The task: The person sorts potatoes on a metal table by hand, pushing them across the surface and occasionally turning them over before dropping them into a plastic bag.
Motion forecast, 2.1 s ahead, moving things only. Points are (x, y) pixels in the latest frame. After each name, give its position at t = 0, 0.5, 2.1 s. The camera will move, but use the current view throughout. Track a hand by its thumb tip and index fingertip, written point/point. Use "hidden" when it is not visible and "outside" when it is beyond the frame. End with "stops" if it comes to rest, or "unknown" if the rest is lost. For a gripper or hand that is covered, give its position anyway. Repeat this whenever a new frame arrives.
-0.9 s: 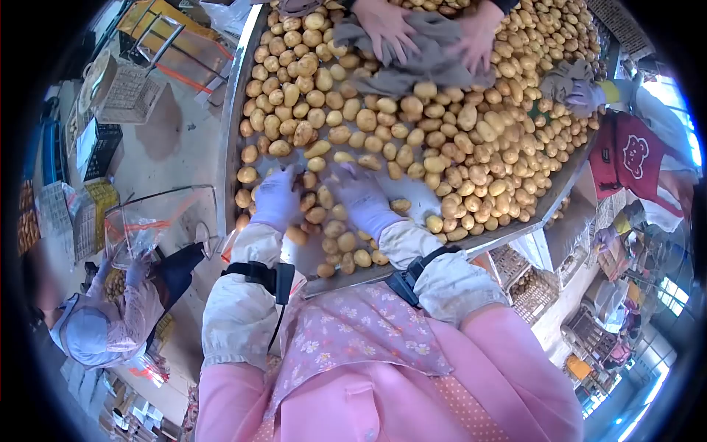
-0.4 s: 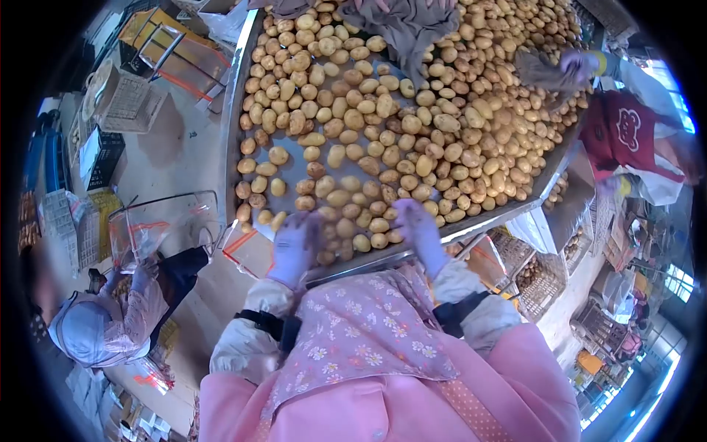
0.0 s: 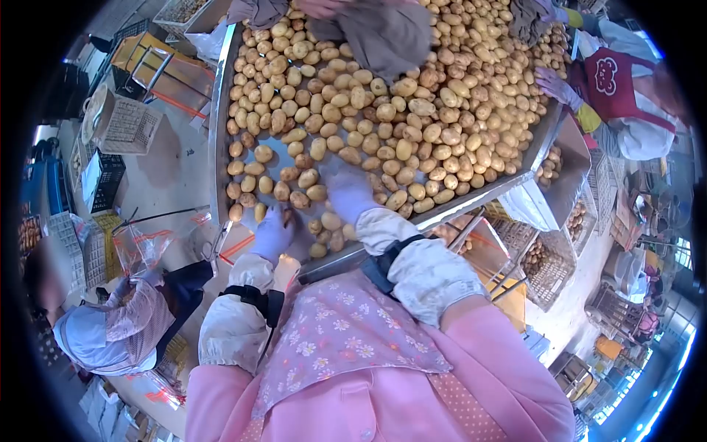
bunch of yellow potatoes: (327, 227) (316, 234) (354, 206)
left hand: (293, 219)/(287, 208) (274, 222)/(275, 220) (324, 220)/(321, 194)
right hand: (335, 192)/(329, 180) (361, 215)/(361, 201) (411, 195)/(420, 178)

